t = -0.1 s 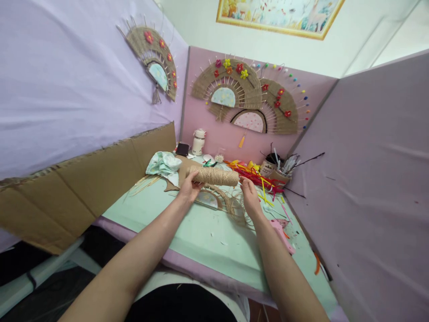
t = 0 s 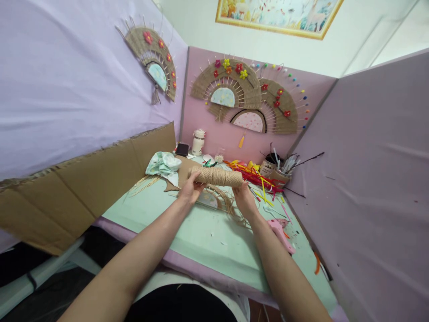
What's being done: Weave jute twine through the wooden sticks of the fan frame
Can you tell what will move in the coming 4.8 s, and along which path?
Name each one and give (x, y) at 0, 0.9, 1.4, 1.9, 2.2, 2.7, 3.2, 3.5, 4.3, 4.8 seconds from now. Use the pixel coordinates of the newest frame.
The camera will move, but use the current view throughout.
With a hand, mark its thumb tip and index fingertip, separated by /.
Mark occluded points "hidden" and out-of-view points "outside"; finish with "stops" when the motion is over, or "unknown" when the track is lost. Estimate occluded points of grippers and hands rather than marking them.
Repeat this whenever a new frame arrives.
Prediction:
jute twine spool: (218, 177) (223, 179) (217, 180) (214, 176) (213, 184) (212, 178) (219, 179) (218, 178) (208, 175) (208, 188)
loose jute twine: (237, 213) (246, 204) (238, 212) (242, 208) (243, 209) (243, 209) (238, 213) (249, 204) (243, 208) (243, 209)
right hand: (245, 180)/(234, 174) (221, 202)/(211, 187) (245, 180)/(241, 187) (275, 180)/(270, 184) (290, 182)/(279, 180) (267, 180)/(267, 183) (244, 181)/(232, 174) (217, 201)/(211, 190) (279, 180)/(271, 184) (298, 185)/(289, 181)

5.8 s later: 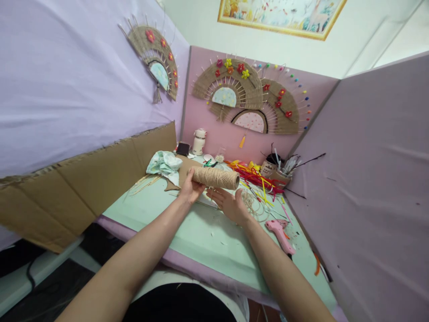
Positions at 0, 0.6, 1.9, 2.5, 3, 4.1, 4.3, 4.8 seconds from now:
jute twine spool: (214, 178) (210, 180) (206, 179) (204, 181) (209, 183) (233, 163) stops
loose jute twine: (251, 206) (244, 210) (245, 209) (244, 210) (235, 211) stops
left hand: (193, 167)/(201, 167) (192, 168)/(196, 168) (188, 167)/(190, 168) (187, 166)/(193, 167) (200, 169)/(203, 167) (200, 173)/(198, 175) (199, 173)/(198, 174) (203, 176)/(201, 177)
right hand: (240, 187)/(213, 188) (268, 178)/(262, 183) (304, 186)/(292, 182) (246, 184)/(251, 186) (213, 202)/(215, 185) (225, 170)/(232, 166) (227, 171)/(235, 165) (206, 211)/(212, 183)

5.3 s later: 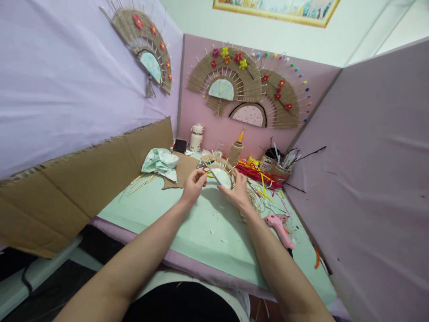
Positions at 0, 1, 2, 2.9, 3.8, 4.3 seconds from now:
fan frame with wooden sticks: (221, 172) (195, 171) (202, 177) stops
loose jute twine: (249, 200) (236, 208) (238, 212) (236, 213) (238, 214) (242, 215)
left hand: (209, 176)/(207, 175) (198, 169)/(197, 167) (202, 175)/(206, 173) (204, 176)/(211, 176) (203, 186)/(213, 178) (202, 188)/(216, 177)
right hand: (220, 187)/(235, 168) (234, 176)/(231, 174) (231, 181)/(235, 177) (224, 184)/(222, 182) (223, 189)/(222, 189) (229, 182)/(228, 184)

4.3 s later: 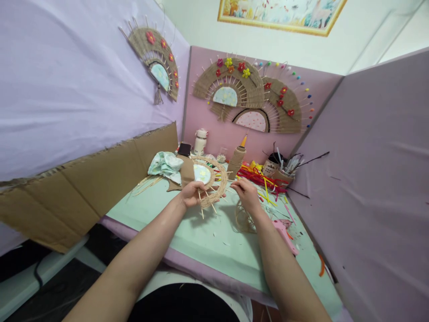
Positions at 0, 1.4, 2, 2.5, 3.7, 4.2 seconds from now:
fan frame with wooden sticks: (207, 176) (212, 179) (214, 182) (215, 183) (215, 186) (212, 183)
left hand: (206, 190)/(219, 180) (207, 188)/(221, 182) (204, 191)/(221, 186) (206, 192)/(222, 188) (213, 191)/(215, 179) (209, 188)/(215, 183)
right hand: (231, 185)/(231, 187) (241, 186)/(238, 187) (240, 182)/(240, 185) (242, 181)/(243, 182) (237, 186)/(239, 185) (241, 186)/(242, 184)

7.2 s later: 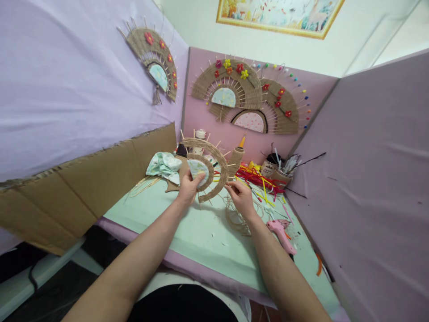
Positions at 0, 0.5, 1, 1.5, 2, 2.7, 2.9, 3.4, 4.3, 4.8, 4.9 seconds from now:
fan frame with wooden sticks: (203, 165) (202, 170) (200, 169) (198, 169) (200, 169) (199, 169) (199, 169) (197, 169) stops
left hand: (204, 174)/(199, 165) (209, 179)/(211, 174) (205, 176)/(208, 172) (203, 175)/(207, 171) (204, 176)/(207, 172) (204, 176)/(207, 173) (205, 176)/(207, 172) (204, 175)/(206, 170) (207, 178)/(212, 171) stops
right hand: (226, 186)/(225, 186) (228, 185)/(224, 181) (232, 185)/(227, 176) (233, 184)/(230, 179) (233, 184)/(229, 179) (233, 184)/(230, 180) (234, 184)/(230, 180) (228, 186)/(224, 184) (226, 185)/(223, 190) (226, 184)/(221, 187) (225, 184)/(221, 187)

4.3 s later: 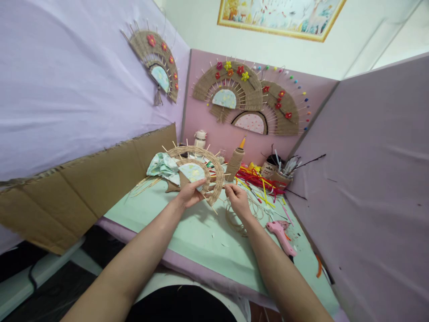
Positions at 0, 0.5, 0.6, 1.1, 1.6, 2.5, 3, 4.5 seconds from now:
fan frame with wooden sticks: (196, 168) (195, 168) (195, 168) (194, 167) (191, 167) (191, 167) (185, 165) (184, 167)
loose jute twine: (236, 217) (236, 218) (236, 218) (249, 211) stops
right hand: (226, 186)/(223, 191) (226, 184)/(221, 188) (225, 184)/(221, 188) (219, 191)/(215, 190) (218, 192)/(215, 192) (221, 190)/(217, 188) (223, 189)/(218, 185) (219, 188)/(215, 192)

